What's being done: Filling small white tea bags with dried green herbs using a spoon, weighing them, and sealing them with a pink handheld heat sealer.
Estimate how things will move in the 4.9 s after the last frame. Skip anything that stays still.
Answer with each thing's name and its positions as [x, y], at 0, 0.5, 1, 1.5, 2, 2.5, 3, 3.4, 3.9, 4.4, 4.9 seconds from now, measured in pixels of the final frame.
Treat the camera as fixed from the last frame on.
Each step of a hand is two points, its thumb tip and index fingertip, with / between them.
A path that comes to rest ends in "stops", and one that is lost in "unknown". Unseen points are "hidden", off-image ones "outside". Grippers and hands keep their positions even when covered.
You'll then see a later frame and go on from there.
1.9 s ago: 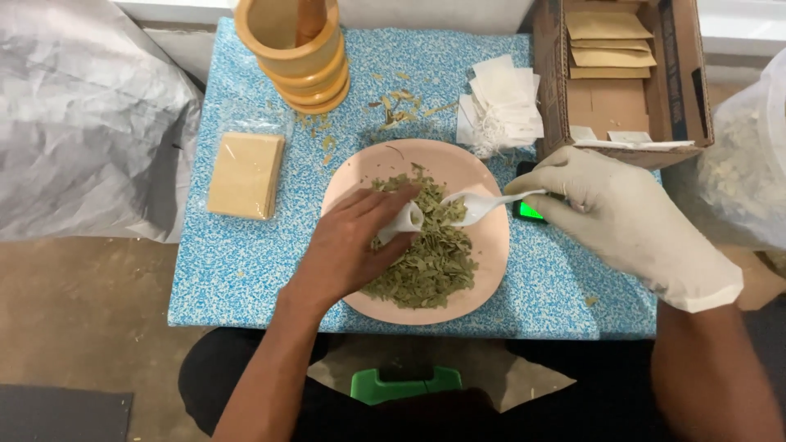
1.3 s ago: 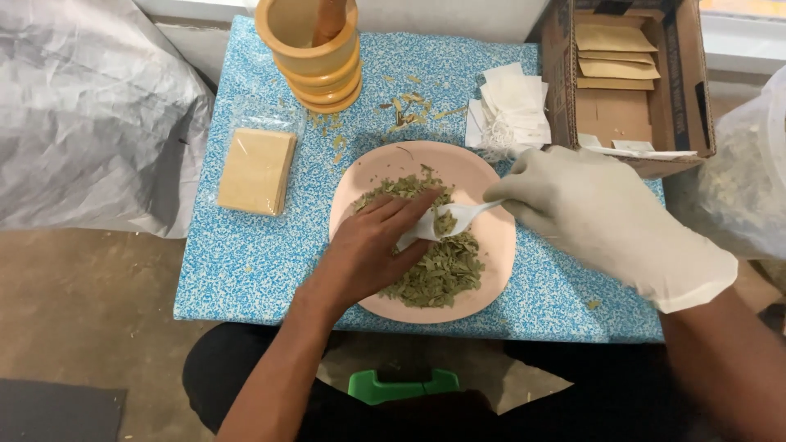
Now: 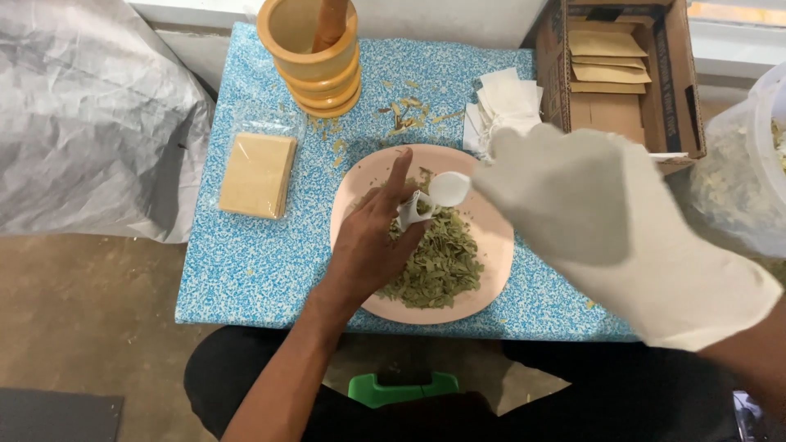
white plastic spoon: [463, 185] [501, 213] [491, 220] [510, 199] [472, 204] [442, 193] [486, 218] [480, 234] [464, 234] stops
small white tea bag: [414, 211] [397, 193] [402, 195] [417, 215] [420, 222] [414, 215] [406, 198] [414, 200] [425, 210] [436, 204] [436, 207]
left hand: [429, 226]/[402, 156] [411, 202]/[367, 131] [417, 208]/[382, 137] [430, 235]/[417, 157] [434, 242]/[424, 162] [431, 232]/[408, 157] [420, 212]/[379, 140] [427, 214]/[384, 141] [434, 224]/[399, 146] [425, 219]/[397, 154] [413, 207]/[407, 164]
right hand: [569, 168]/[534, 197] [527, 214]/[512, 203] [508, 228]/[493, 216] [546, 209]/[518, 193] [506, 191]/[505, 198] [535, 174]/[513, 208] [537, 243]/[502, 204] [495, 253]/[485, 228] [441, 228]/[449, 212] [466, 205]/[466, 198] [461, 207]/[458, 198]

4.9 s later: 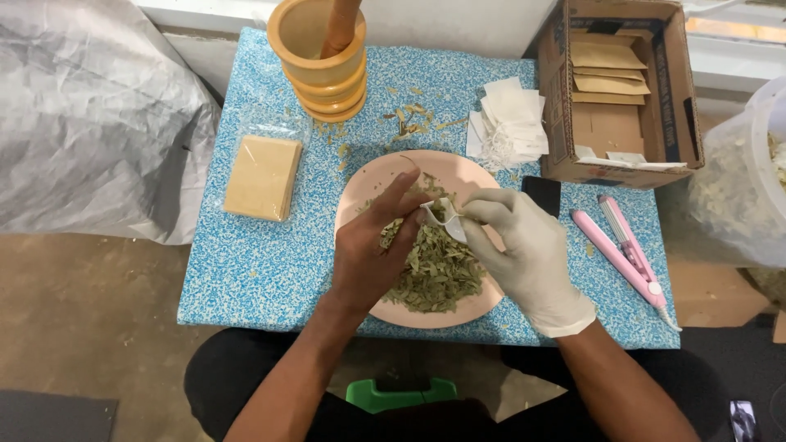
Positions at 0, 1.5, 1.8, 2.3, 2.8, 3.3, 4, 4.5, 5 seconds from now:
small white tea bag: [440, 214] [440, 217] [442, 222] [439, 220] [445, 220] [438, 216] [444, 197] [390, 190] [442, 231]
left hand: [417, 212]/[412, 171] [421, 213]/[434, 205] [415, 207]/[426, 201] [413, 208]/[423, 202] [419, 212]/[428, 204] [410, 205]/[422, 199] [398, 192]/[415, 165] [372, 188]/[376, 175] [428, 228]/[443, 218]
right hand: [464, 214]/[461, 205] [446, 212]/[443, 205] [459, 210]/[447, 202] [459, 213]/[444, 188] [463, 208]/[455, 195] [476, 194]/[461, 179] [464, 205]/[468, 197] [489, 224]/[489, 226] [460, 257]/[458, 202]

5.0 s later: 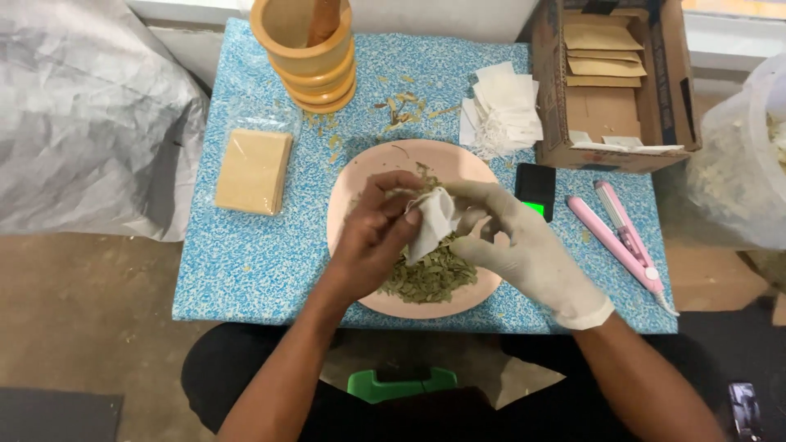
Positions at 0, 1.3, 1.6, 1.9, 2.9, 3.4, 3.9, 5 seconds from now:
white plastic spoon: hidden [471, 227] [479, 214] [522, 236] [499, 218] [473, 202] [488, 171] [490, 190]
small white tea bag: [432, 221] [384, 188] [390, 193] [390, 198] [413, 220] [422, 228] [384, 192] [411, 209]
left hand: [418, 218]/[432, 207] [388, 201]/[386, 167] [397, 211]/[393, 176] [396, 219]/[392, 181] [414, 240]/[419, 195] [429, 249]/[430, 204] [389, 213]/[383, 171] [423, 234]/[419, 174]
right hand: [451, 246]/[449, 191] [484, 242]/[502, 246] [509, 224]/[508, 224] [593, 225]/[539, 222] [539, 224]/[519, 210] [549, 181]/[499, 190] [554, 157]/[510, 151] [520, 189]/[507, 182]

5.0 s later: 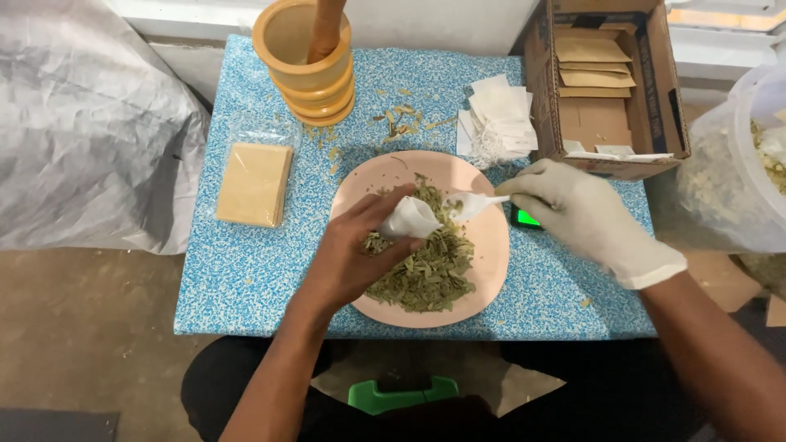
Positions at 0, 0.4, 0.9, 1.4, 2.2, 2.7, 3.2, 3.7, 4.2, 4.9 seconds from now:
white plastic spoon: [488, 201] [486, 199] [454, 195] [483, 206] [483, 219] [481, 215] [495, 196] [467, 210] [494, 203] [469, 207]
small white tea bag: [410, 220] [417, 225] [419, 222] [401, 204] [377, 208] [390, 201] [370, 191] [378, 198] [389, 203] [420, 219]
left hand: [423, 245]/[418, 186] [421, 247]/[422, 195] [404, 250]/[422, 195] [382, 220]/[380, 176] [356, 196]/[370, 183] [384, 235]/[374, 175] [362, 208]/[363, 173] [365, 206]/[363, 190] [382, 219]/[366, 202] [416, 250]/[403, 229]
right hand: [516, 198]/[503, 191] [531, 197]/[505, 187] [549, 184]/[501, 181] [507, 201]/[501, 202] [506, 218]/[499, 219] [508, 217]/[496, 211] [521, 198]/[509, 197] [487, 211]/[481, 209] [523, 202]/[505, 193] [503, 201]/[480, 197]

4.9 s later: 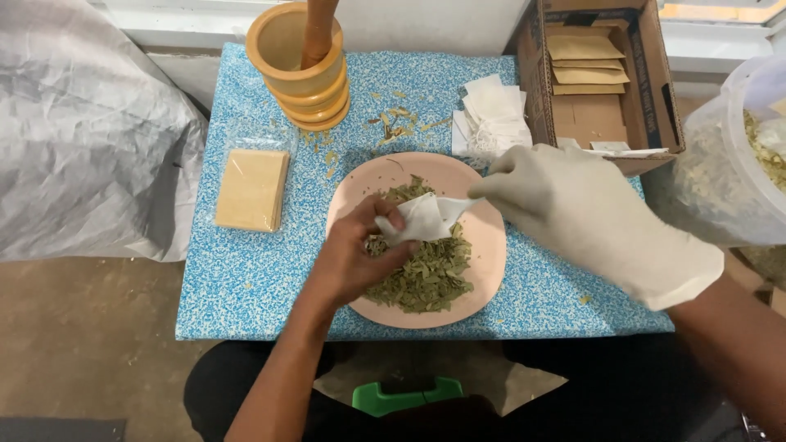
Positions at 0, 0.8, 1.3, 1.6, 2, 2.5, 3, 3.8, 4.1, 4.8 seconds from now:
white plastic spoon: [464, 205] [466, 224] hidden hidden hidden [487, 239] stops
small white tea bag: [416, 219] [387, 198] [427, 219] [435, 211] [441, 208] [519, 178] [531, 180] [542, 184] [542, 184] [524, 184]
left hand: [413, 249]/[400, 229] [401, 220]/[387, 178] [439, 241]/[434, 193] [410, 220]/[422, 201] [411, 214]/[425, 192] [400, 210]/[406, 179] [360, 193]/[363, 167] [355, 187]/[361, 171] [359, 188]/[366, 173] [342, 183]/[355, 166]
right hand: [497, 198]/[475, 194] [488, 232]/[485, 222] [439, 232]/[444, 211] [455, 215]/[451, 202] [457, 215]/[462, 202] [539, 188]/[541, 178] [546, 185]/[542, 190] [706, 110]/[677, 106] [657, 152]/[631, 141] [514, 214]/[520, 182]

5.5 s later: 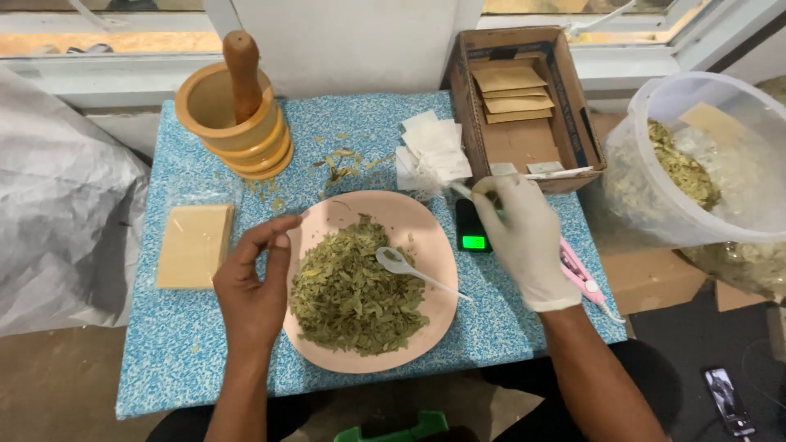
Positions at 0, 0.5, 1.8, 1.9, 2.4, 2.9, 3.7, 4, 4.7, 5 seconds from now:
white plastic spoon: [418, 274] [418, 274] [418, 274] [418, 274] [410, 270] [428, 219] [415, 243] [399, 250] [389, 228] [428, 237]
small white tea bag: [465, 192] [390, 253] [372, 279] [366, 274] [307, 264] [309, 267] [325, 273] [335, 280] [314, 273] [281, 263]
left hand: [278, 237]/[289, 218] [404, 287]/[363, 222] [383, 302]/[379, 242] [373, 292]/[375, 241] [312, 273]/[312, 243] [313, 276]/[313, 247] [330, 297]/[333, 256] [345, 294]/[343, 265] [344, 281]/[335, 264] [312, 263]/[304, 251]
right hand: [476, 200]/[475, 196] [423, 250]/[429, 246] [402, 282]/[387, 272] [388, 277]/[370, 270] [419, 281]/[435, 273] [453, 212]/[458, 222] [438, 238]/[430, 236] [434, 244]/[418, 234] [476, 206]/[462, 243] [457, 225]/[460, 237]

